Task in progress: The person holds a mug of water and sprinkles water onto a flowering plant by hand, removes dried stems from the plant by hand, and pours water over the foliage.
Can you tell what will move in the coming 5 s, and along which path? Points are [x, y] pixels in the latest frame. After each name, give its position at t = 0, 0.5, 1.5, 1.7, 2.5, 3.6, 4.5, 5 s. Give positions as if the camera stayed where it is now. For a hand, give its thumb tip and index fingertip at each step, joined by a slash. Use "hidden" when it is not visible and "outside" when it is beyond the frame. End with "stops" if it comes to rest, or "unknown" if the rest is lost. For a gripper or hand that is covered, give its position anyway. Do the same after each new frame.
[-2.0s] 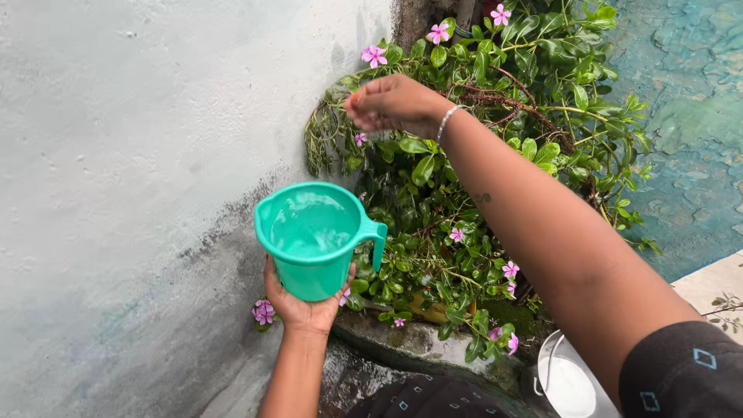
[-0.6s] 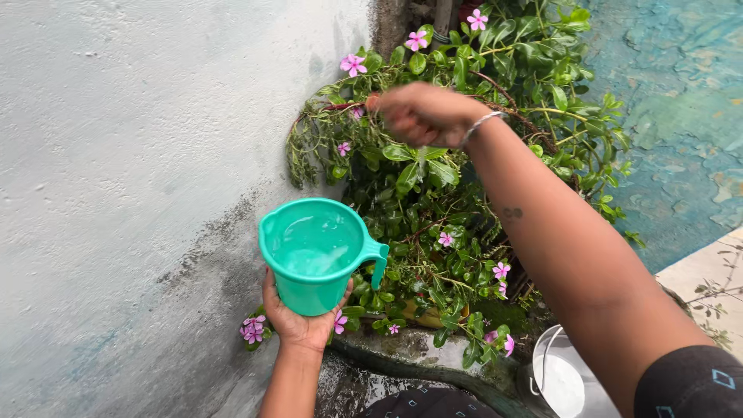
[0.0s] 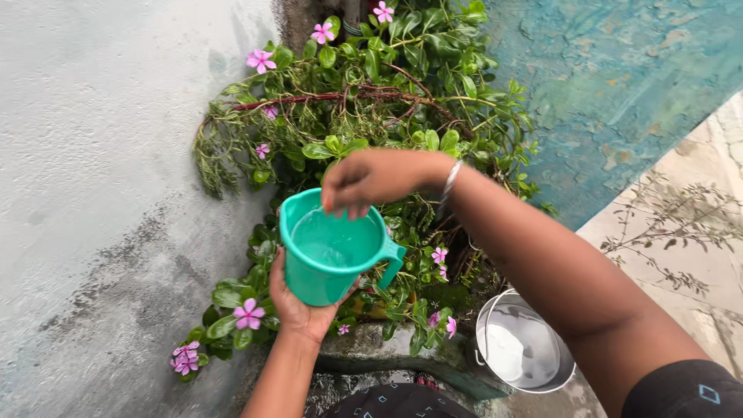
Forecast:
green plastic mug: [331, 246] [366, 233] [446, 188] [456, 182] [459, 169] [442, 143] [432, 118] [384, 78]
left hand: [278, 250]/[314, 232] [316, 233]/[350, 223] [401, 185]/[428, 180] [415, 180]/[441, 175] [422, 171]/[439, 163] [405, 153]/[423, 143] [386, 124]/[415, 116] [335, 81]/[365, 81]
right hand: [336, 202]/[333, 210] [401, 110]/[430, 116] [460, 157]/[449, 165] [448, 198]/[440, 193] [528, 3]/[521, 11] outside [423, 101]/[407, 113] outside

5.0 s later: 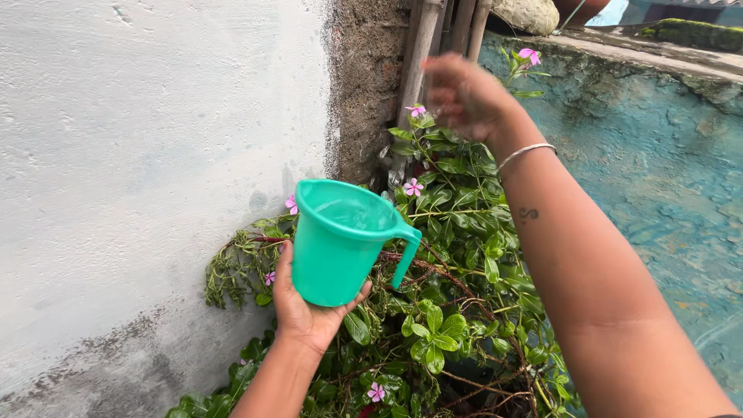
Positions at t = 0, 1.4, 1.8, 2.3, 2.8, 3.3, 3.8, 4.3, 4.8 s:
green plastic mug: [340, 243] [277, 238] [271, 241] [308, 241] [351, 239] [345, 233] [384, 224] [405, 229] [401, 231]
left hand: [285, 242]/[330, 241] [219, 244]/[266, 238] [213, 248]/[262, 240] [253, 244]/[299, 239] [295, 237]/[341, 235] [287, 239]/[334, 235] [326, 224]/[372, 223] [354, 224]/[396, 225] [353, 225]/[396, 228]
right hand: [428, 66]/[447, 76] [319, 50]/[352, 78] [345, 89]/[368, 110] [321, 143]/[333, 155] [352, 232]/[359, 238] [448, 133]/[465, 147] [431, 142]/[431, 148] [400, 192]/[417, 200] [496, 118]/[516, 134]

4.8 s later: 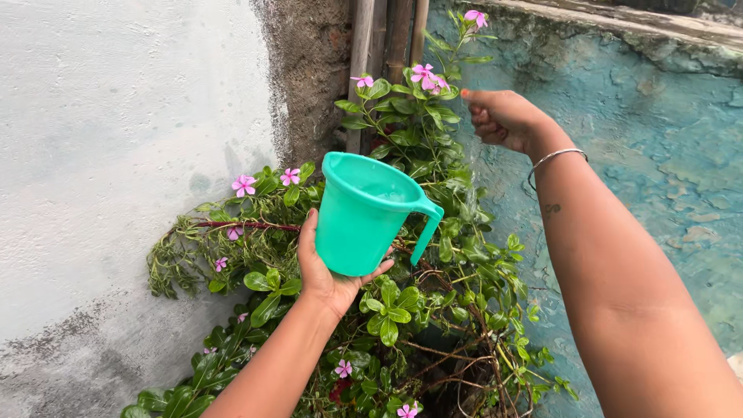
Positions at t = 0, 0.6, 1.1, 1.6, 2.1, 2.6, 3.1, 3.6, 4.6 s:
green plastic mug: [365, 214] [376, 212] [364, 214] [334, 212] [356, 233] [403, 282] [452, 381] [485, 415] [427, 412]
left hand: [312, 210]/[359, 211] [323, 206]/[365, 210] [311, 207]/[354, 208] [277, 212]/[330, 211] [305, 227]/[354, 232] [360, 269]/[398, 276] [400, 356]/[433, 363] [441, 381]/[472, 401] [378, 392]/[405, 392]
right hand: [459, 90]/[479, 106] [402, 143]/[406, 151] [359, 199]/[358, 207] [435, 62]/[466, 73] [476, 172]/[472, 174] [536, 293]/[534, 285] [561, 317]/[552, 313] outside [485, 340]/[480, 343]

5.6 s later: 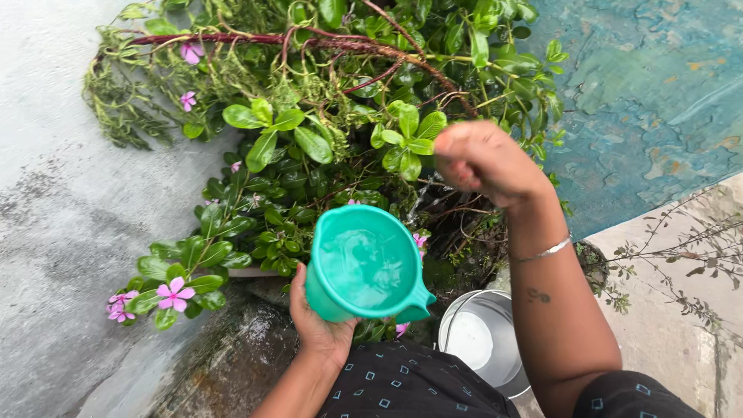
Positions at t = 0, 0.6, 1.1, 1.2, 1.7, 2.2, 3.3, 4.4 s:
green plastic mug: [363, 265] [308, 270] [290, 270] [284, 273] [265, 274] [276, 273] [238, 287] [311, 286]
left hand: [297, 266]/[337, 254] [243, 280]/[285, 266] [217, 292]/[259, 269] [214, 295]/[259, 269] [191, 301]/[241, 270] [206, 299]/[253, 275] [164, 325]/[216, 290] [243, 304]/[287, 280]
right hand: [429, 149]/[461, 170] [314, 277]/[311, 275] [297, 171]/[337, 189] [304, 167]/[348, 182] [313, 196]/[316, 194] [266, 300]/[266, 293] [217, 252]/[210, 259] [387, 186]/[380, 185]

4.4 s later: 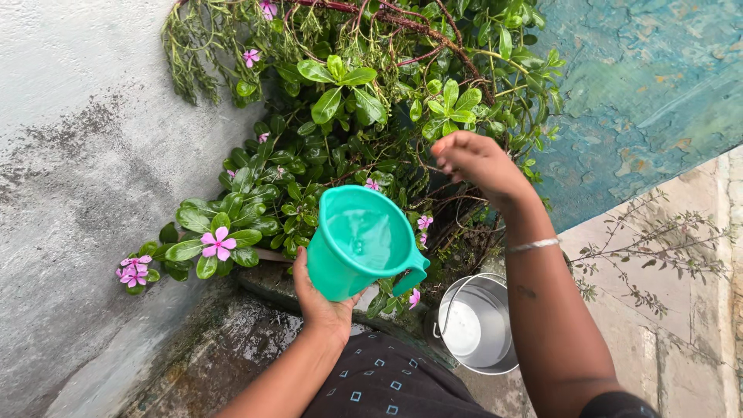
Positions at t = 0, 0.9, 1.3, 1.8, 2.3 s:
green plastic mug: [358, 242] [414, 232] [429, 223] [475, 220] [485, 214]
left hand: [299, 251]/[330, 238] [357, 236]/[381, 225] [377, 225]/[396, 219] [430, 211]/[451, 213] [439, 205]/[456, 208]
right hand: [443, 154]/[436, 152] [487, 177]/[510, 194] [530, 150]/[523, 159] [485, 222]/[492, 234] [626, 108]/[620, 117]

